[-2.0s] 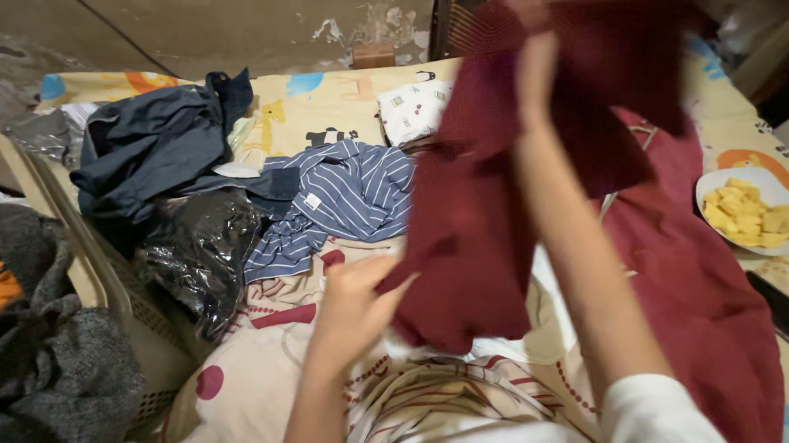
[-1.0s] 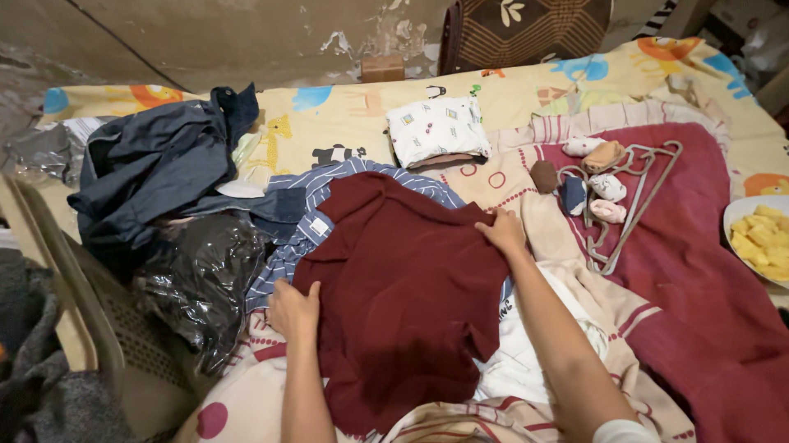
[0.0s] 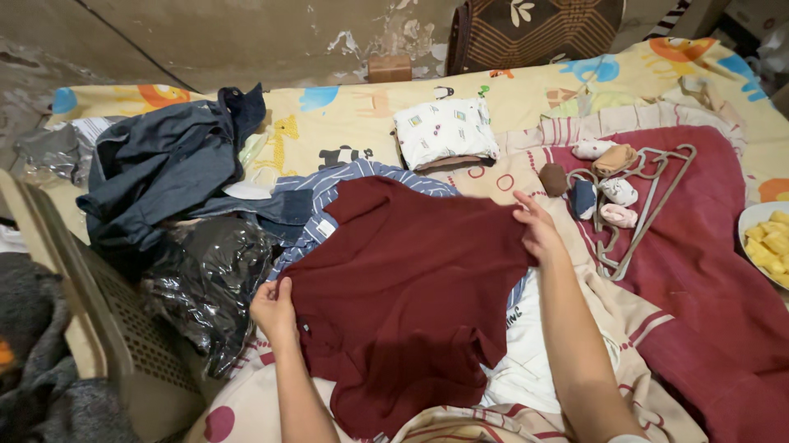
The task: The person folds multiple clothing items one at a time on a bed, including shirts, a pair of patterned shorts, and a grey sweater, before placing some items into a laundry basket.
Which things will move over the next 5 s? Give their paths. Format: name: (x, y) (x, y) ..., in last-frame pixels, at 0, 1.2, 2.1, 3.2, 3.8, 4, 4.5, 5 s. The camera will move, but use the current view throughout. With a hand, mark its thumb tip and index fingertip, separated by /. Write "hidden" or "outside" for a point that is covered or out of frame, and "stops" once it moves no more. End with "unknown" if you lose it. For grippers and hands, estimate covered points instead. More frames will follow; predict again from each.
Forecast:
maroon shirt: (397, 293) (407, 296) (413, 150) (338, 102) (389, 227) (385, 229) (387, 226) (389, 234)
left hand: (287, 280)/(284, 283) (313, 289)/(314, 295) outside (62, 54)/outside (297, 320)/(287, 309) (305, 318)/(284, 316) (316, 316)/(282, 316) (305, 345)/(289, 333)
right hand: (515, 212)/(514, 192) (509, 233)/(498, 223) outside outside (538, 232)/(531, 232) (536, 230)/(533, 232) (525, 239)/(526, 234) (538, 250)/(536, 245)

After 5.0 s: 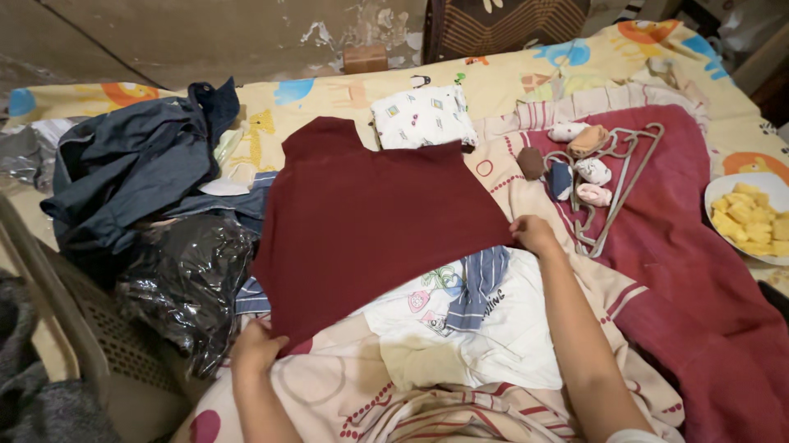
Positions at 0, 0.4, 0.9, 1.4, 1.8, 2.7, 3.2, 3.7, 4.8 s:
left hand: (287, 340)/(270, 328) (288, 319)/(268, 334) (293, 319)/(266, 335) (291, 322)/(269, 344) (291, 321)/(268, 343) (292, 320)/(268, 343) (293, 318)/(267, 334) (282, 301)/(261, 315) (288, 288)/(285, 277)
right hand: (513, 233)/(511, 228) (494, 201)/(493, 191) (471, 201)/(469, 184) (502, 180)/(500, 172) (529, 172)/(532, 165) (674, 163)/(681, 159) (636, 187)/(643, 182) (557, 177)/(560, 174) (344, 197)/(343, 197)

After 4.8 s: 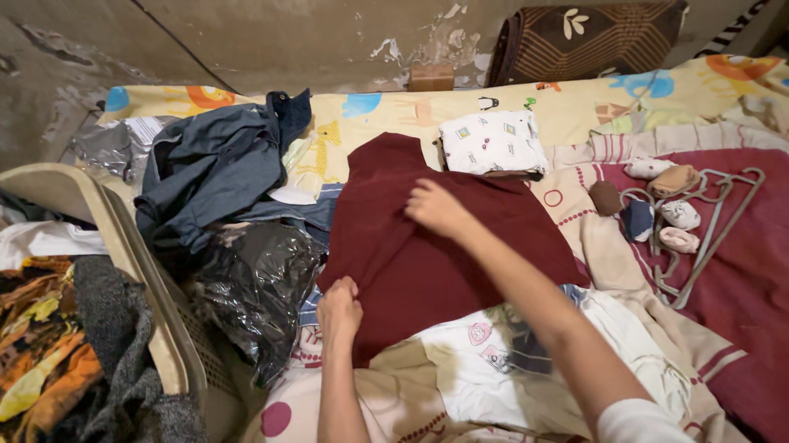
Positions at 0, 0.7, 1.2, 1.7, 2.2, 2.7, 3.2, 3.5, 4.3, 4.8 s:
maroon shirt: (425, 246) (430, 246) (443, 245) (437, 249) (436, 242) (433, 249) (428, 249) (433, 253) (443, 262) (453, 268)
left hand: (353, 301)/(352, 291) (348, 313)/(350, 306) (356, 307)/(357, 307) (407, 305)/(389, 276) (348, 291)/(322, 271) (369, 229)/(351, 216) (351, 217)/(337, 208) (338, 215)/(336, 216) (374, 308)/(367, 294) (387, 300)/(381, 293)
right hand: (417, 214)/(416, 215) (515, 265)/(498, 257) (519, 268)/(505, 256) (483, 267)/(485, 236) (532, 231)/(549, 211) (525, 223)/(514, 205) (518, 204)/(511, 190) (533, 202)/(523, 192) (577, 254)/(567, 254) (437, 292)/(414, 280)

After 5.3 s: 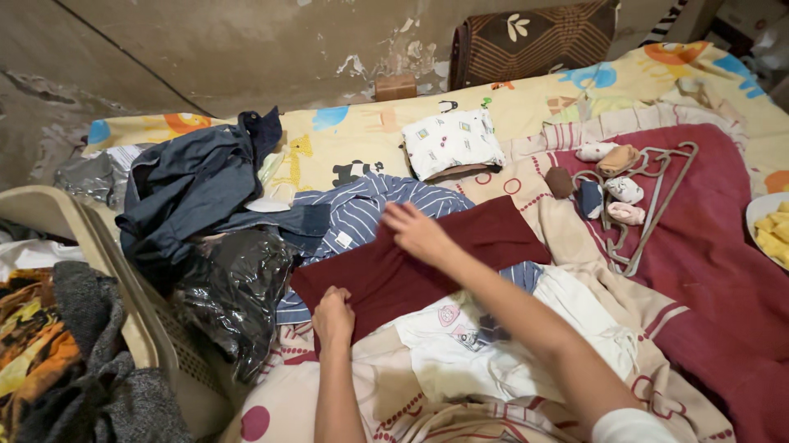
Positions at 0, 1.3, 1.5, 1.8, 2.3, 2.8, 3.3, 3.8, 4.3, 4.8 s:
left hand: (346, 304)/(349, 295) (347, 287)/(347, 281) (344, 295)/(351, 291) (341, 294)/(343, 289) (355, 291)/(343, 287) (341, 291)/(337, 290) (343, 295)/(299, 289) (342, 293)/(307, 294) (327, 285)/(312, 288) (334, 290)/(315, 283)
right hand: (402, 243)/(405, 240) (474, 225)/(472, 205) (485, 237)/(475, 229) (478, 236)/(476, 225) (480, 255)/(475, 250) (485, 249)/(472, 246) (518, 243)/(532, 234) (509, 233)/(526, 240) (524, 218)/(519, 216) (514, 225)/(511, 228)

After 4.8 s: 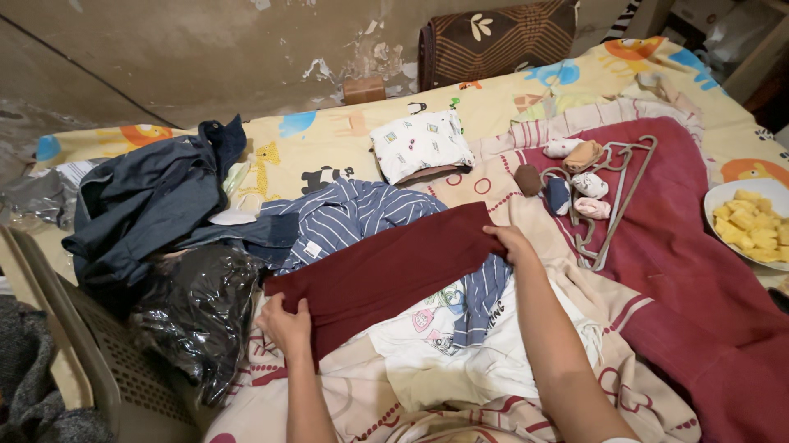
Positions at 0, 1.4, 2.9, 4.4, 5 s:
maroon shirt: (386, 273) (406, 274) (358, 297) (415, 280) (392, 298)
left hand: (304, 303)/(283, 296) (321, 305)/(294, 299) (318, 317)/(293, 295) (397, 308)/(387, 292) (373, 317)/(358, 304)
right hand: (484, 226)/(482, 228) (507, 210)/(498, 211) (394, 271)/(393, 263) (420, 282)/(417, 259) (413, 253)/(407, 239)

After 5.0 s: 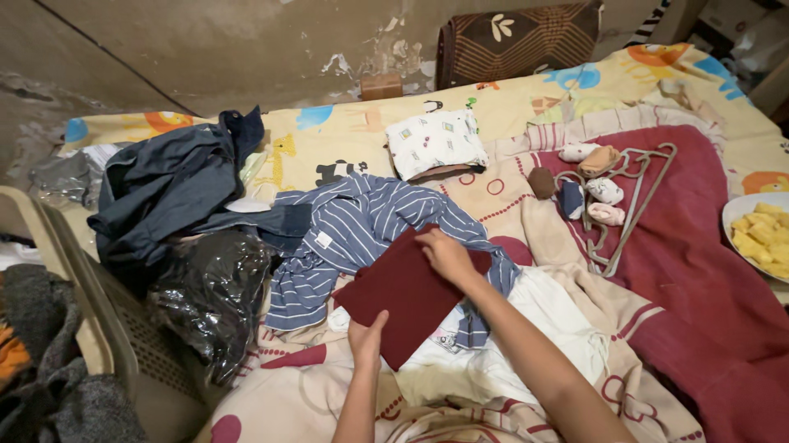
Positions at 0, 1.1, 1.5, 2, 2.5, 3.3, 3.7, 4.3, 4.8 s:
maroon shirt: (404, 293) (407, 284) (408, 285) (355, 287) (412, 151) (443, 132) (434, 135) stops
left hand: (384, 311)/(370, 297) (384, 309)/(371, 294) (389, 316)/(353, 280) (347, 287)/(317, 240) (401, 155)/(388, 111) (396, 160)/(384, 132) (391, 266)/(379, 244) (392, 293)/(387, 269) (397, 299)/(382, 281)
right hand: (427, 249)/(421, 236) (383, 314)/(372, 281) (423, 290)/(417, 261) (419, 274)/(419, 250) (416, 276)/(415, 254) (422, 280)/(417, 258) (418, 275)/(414, 254) (421, 260)/(419, 255) (424, 272)/(429, 271)

